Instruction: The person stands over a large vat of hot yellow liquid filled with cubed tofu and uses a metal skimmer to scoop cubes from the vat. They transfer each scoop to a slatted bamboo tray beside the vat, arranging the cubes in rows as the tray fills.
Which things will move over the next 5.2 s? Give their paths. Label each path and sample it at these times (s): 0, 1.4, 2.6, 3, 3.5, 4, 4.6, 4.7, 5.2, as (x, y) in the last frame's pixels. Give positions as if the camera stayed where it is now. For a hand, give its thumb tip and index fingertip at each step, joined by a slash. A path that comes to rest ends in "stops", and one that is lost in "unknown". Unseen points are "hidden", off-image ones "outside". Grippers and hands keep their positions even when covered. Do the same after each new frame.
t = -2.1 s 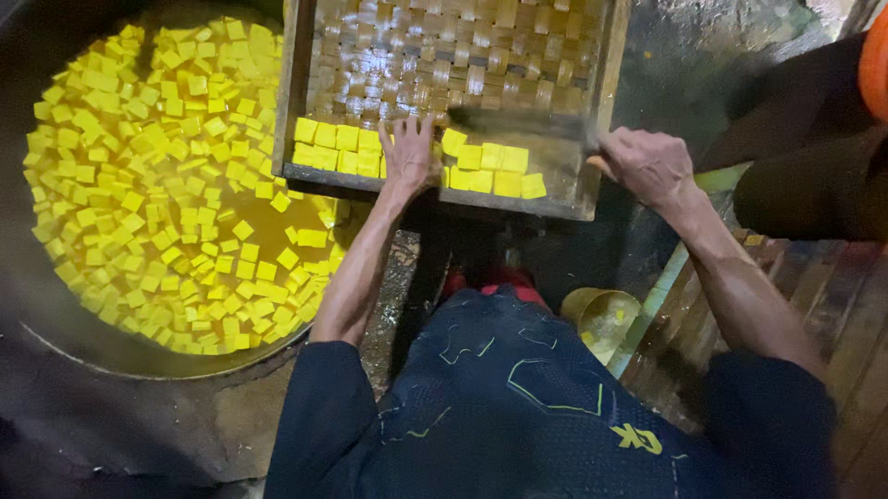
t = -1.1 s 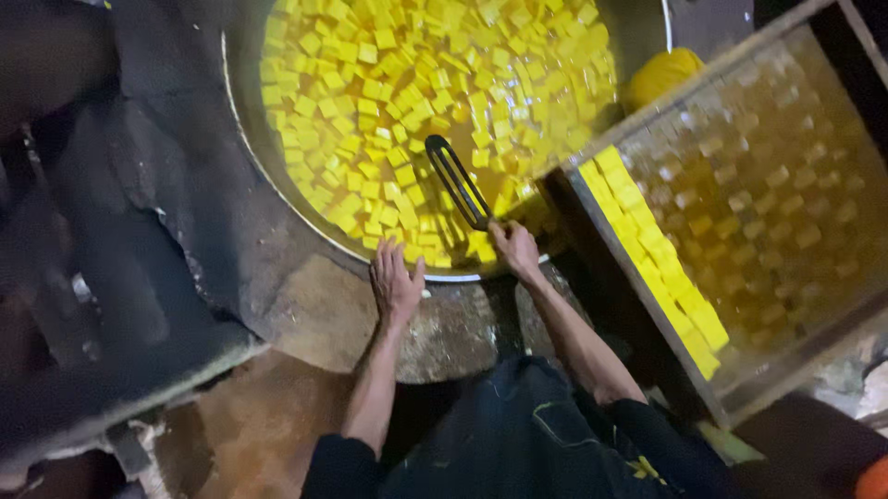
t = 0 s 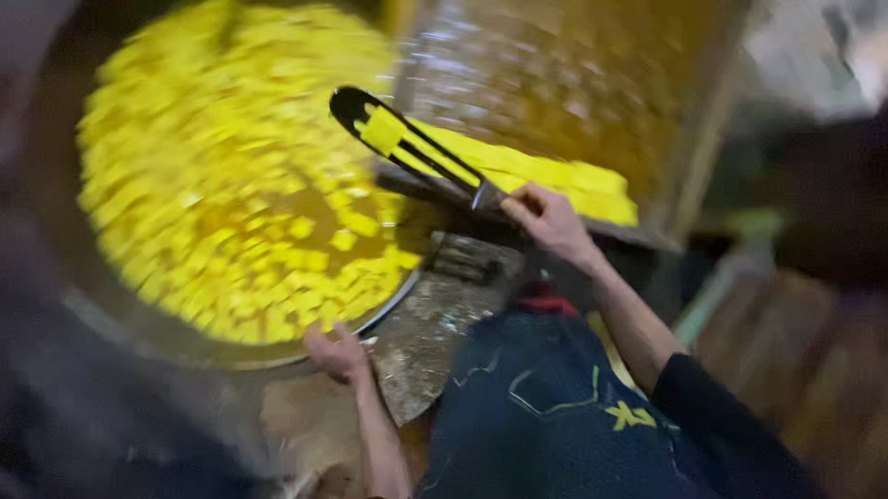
black slotted metal skimmer: (413, 150) (740, 160) (305, 213) (304, 223) (299, 198) (224, 157) (462, 102) (465, 92) (466, 108)
scoop of yellow tofu cubes: (382, 130) (591, 182) hidden hidden hidden hidden hidden hidden hidden
scoop of yellow tofu cubes: hidden hidden (258, 222) (258, 221) (264, 194) (204, 146) (440, 100) (432, 105) (432, 105)
left hand: (336, 322)/(320, 323) (606, 213)/(591, 148) (396, 280)/(377, 278) (388, 279)/(370, 277) (388, 281)/(371, 279) (383, 294)/(369, 293) (370, 249)/(361, 245) (376, 251)/(367, 248) (388, 272)/(382, 269)
right hand: (509, 208)/(512, 208) (785, 250)/(790, 250) (334, 217)/(335, 199) (357, 228)/(373, 225) (322, 211)/(340, 201) (333, 188)/(341, 195) (516, 149)/(527, 143) (514, 149)/(529, 137) (521, 155)/(533, 146)

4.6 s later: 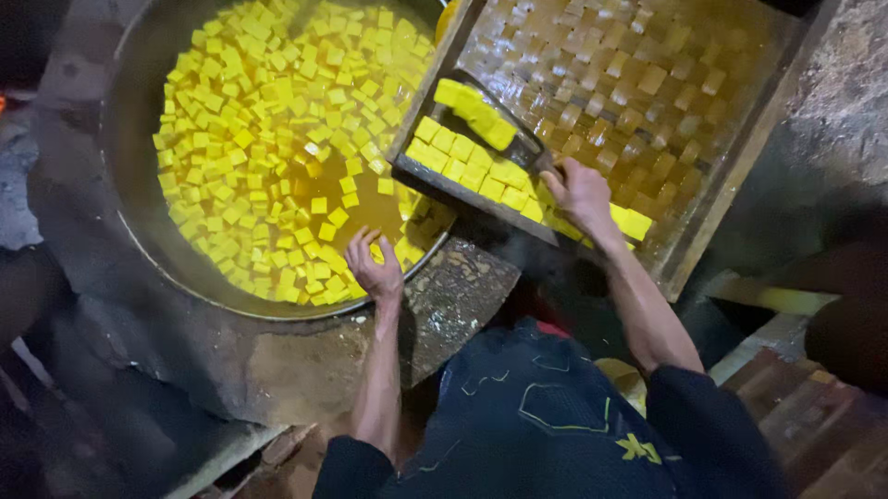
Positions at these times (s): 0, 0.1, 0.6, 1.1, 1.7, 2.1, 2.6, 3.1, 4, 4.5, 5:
black slotted metal skimmer: (499, 121) (504, 112) (499, 126) (374, 203) (349, 182) (342, 162) (336, 166) (352, 186) (277, 175) (589, 160) (573, 160)
scoop of yellow tofu cubes: hidden hidden hidden hidden (327, 171) (316, 147) (308, 152) (330, 178) (259, 167) (578, 146) (550, 151)
left hand: (383, 240)/(376, 234) (387, 243)/(380, 238) (395, 265)/(390, 261) (383, 267)/(367, 264) (396, 278)/(383, 276) (397, 278)/(384, 275) (397, 278)/(385, 275) (397, 275)/(385, 274) (374, 295)/(357, 293) (401, 250)/(394, 246) (415, 257)/(410, 253)
right hand: (542, 175)/(556, 171) (541, 174)/(559, 166) (544, 181)/(558, 175) (422, 218)/(440, 218) (356, 206)/(379, 202) (357, 184)/(377, 182) (357, 187)/(374, 185) (389, 204)/(407, 204) (386, 220)/(393, 218) (656, 217)/(672, 208) (625, 221)/(641, 213)

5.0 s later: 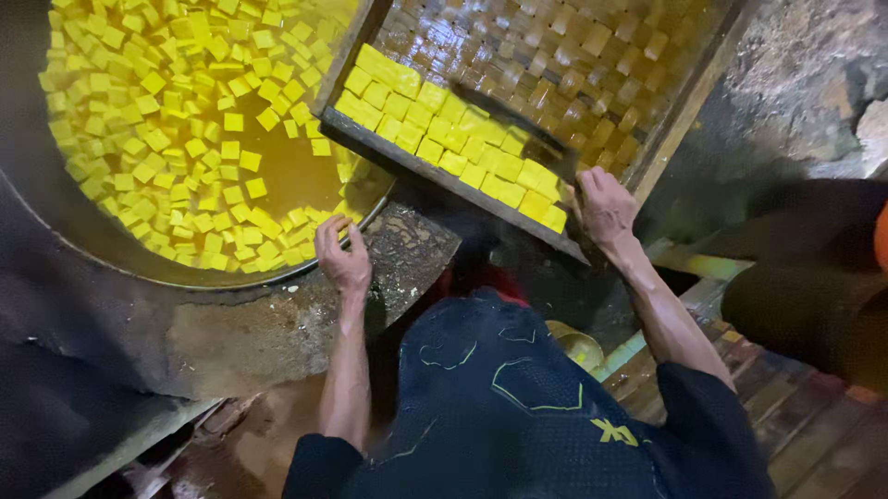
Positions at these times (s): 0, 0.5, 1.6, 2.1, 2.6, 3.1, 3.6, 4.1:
black slotted metal skimmer: (516, 128) (301, 126) (302, 162) (283, 124) (216, 130) (438, 138) (619, 168) (675, 168)
scoop of yellow tofu cubes: hidden hidden (290, 161) (253, 117) (183, 116) (416, 129) (586, 164) (574, 171)
left hand: (352, 226)/(347, 221) (313, 232)/(299, 228) (341, 244)/(327, 240) (344, 246)/(332, 243) (338, 245)/(326, 244) (310, 258)/(300, 255) (340, 205)/(333, 200) (551, 171)/(553, 140)
right hand: (564, 193)/(580, 185) (395, 177)/(399, 169) (346, 188)/(367, 188) (305, 134)/(326, 128) (274, 162)/(289, 164) (519, 200)/(526, 191) (674, 228)/(698, 220) (697, 257)/(717, 255)

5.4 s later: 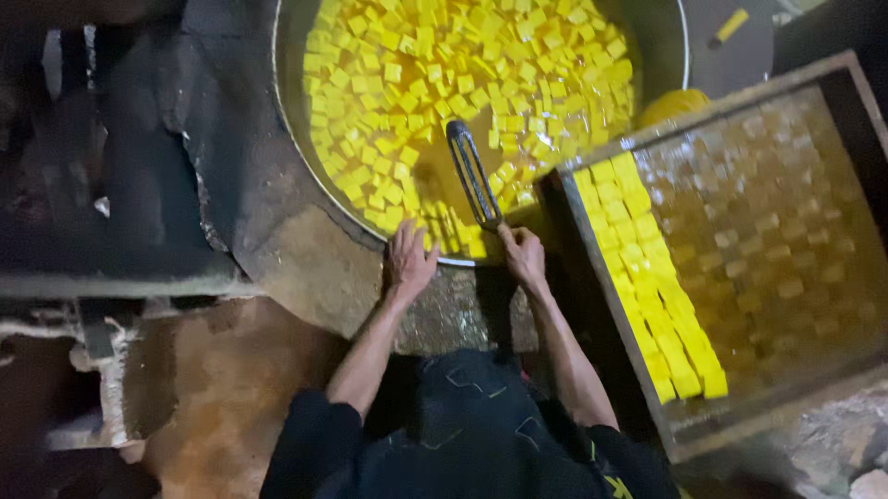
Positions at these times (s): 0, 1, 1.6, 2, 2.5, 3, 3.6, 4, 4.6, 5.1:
black slotted metal skimmer: (473, 173) (453, 140) (496, 164) (484, 135) (458, 104) (465, 175) (450, 83) (629, 182) (660, 228) (758, 376)
scoop of yellow tofu cubes: hidden (442, 111) (498, 162) (480, 126) (457, 89) (467, 175) (448, 75) (631, 174) (642, 216) (627, 215)
left hand: (441, 242)/(426, 224) (451, 264)/(438, 249) (449, 262)/(437, 250) (449, 264)/(438, 251) (448, 263)/(436, 249) (447, 261)/(435, 249) (440, 255)/(428, 245) (434, 258)/(427, 251) (525, 278)/(524, 268) (670, 268)/(690, 244)
right hand: (497, 222)/(507, 232) (464, 168)/(478, 178) (503, 201)/(515, 215) (490, 168)/(505, 176) (464, 142)/(473, 149) (483, 216)/(498, 222) (471, 160)/(475, 166) (644, 277)/(652, 275) (659, 299)/(674, 298) (756, 399)/(761, 407)

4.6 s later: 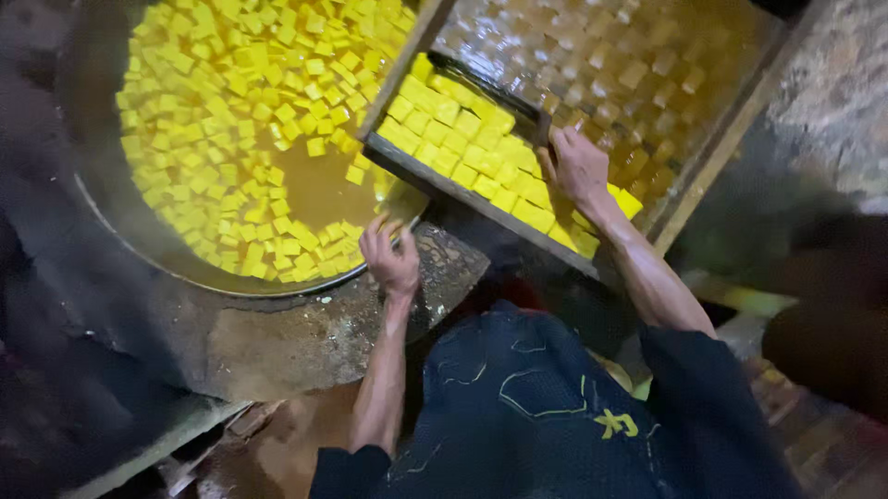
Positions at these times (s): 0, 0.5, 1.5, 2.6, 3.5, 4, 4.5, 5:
black slotted metal skimmer: (490, 94) (663, 152) (336, 170) (330, 158) (389, 95) (603, 141) (635, 153) (589, 149)
scoop of yellow tofu cubes: (465, 97) (449, 107) (467, 75) (467, 75) (467, 75) (467, 75) hidden hidden
scoop of yellow tofu cubes: hidden hidden hidden (299, 131) (354, 50) (564, 113) (549, 127) (534, 133)
left hand: (407, 226)/(399, 219) (523, 120)/(518, 87) (368, 250)/(348, 244) (380, 258)/(363, 254) (355, 263)/(345, 261) (374, 198)/(366, 191) (520, 115)/(523, 81) (468, 161)/(464, 143)
right hand: (540, 153)/(551, 142) (675, 174)/(687, 176) (352, 182)/(372, 173) (358, 186)/(376, 193) (470, 166)/(482, 161) (652, 220)/(667, 198) (665, 244)/(678, 223) (653, 225)/(660, 203)

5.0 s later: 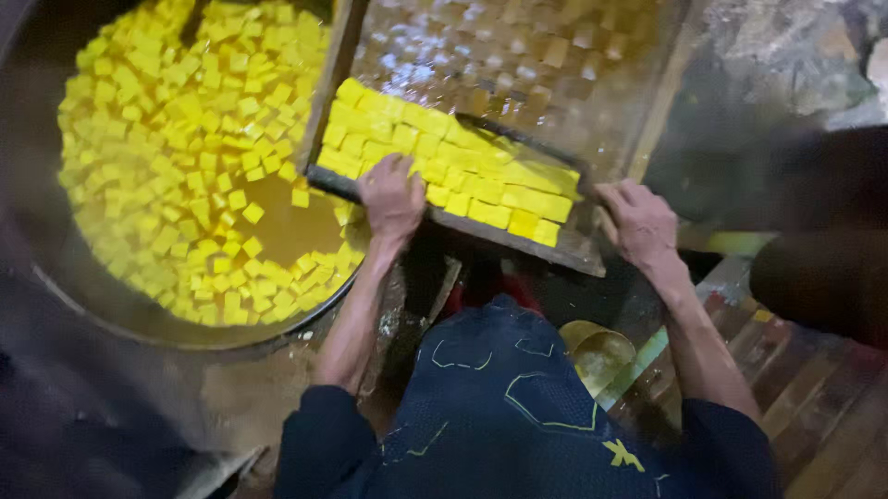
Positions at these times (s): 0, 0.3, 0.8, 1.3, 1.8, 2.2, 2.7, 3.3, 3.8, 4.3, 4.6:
black slotted metal skimmer: (524, 147) (437, 73) (307, 207) (224, 178) (320, 214) (252, 195) (191, 195) (592, 146) (634, 104) (714, 161) (729, 193)
scoop of yellow tofu cubes: hidden hidden hidden (220, 161) (306, 208) (246, 196) (186, 188) (579, 136) (565, 143) (555, 137) (557, 143)
left hand: (414, 179)/(406, 162) (303, 264)/(286, 260) (329, 272)/(310, 269) (348, 280)/(332, 278) (346, 279)/(330, 278) (346, 283)/(331, 283) (332, 295)/(315, 295) (325, 263)/(314, 256) (498, 146)/(493, 114) (612, 159)/(615, 130) (582, 160)/(580, 131)
right hand: (598, 209)/(600, 187) (498, 186)/(496, 172) (332, 218)/(351, 216) (250, 203)/(269, 201) (341, 222)/(359, 212) (273, 201)/(291, 189) (284, 215)/(298, 209) (669, 204)/(688, 193) (699, 168)/(726, 157) (733, 246)/(735, 248) (741, 274)/(748, 276)

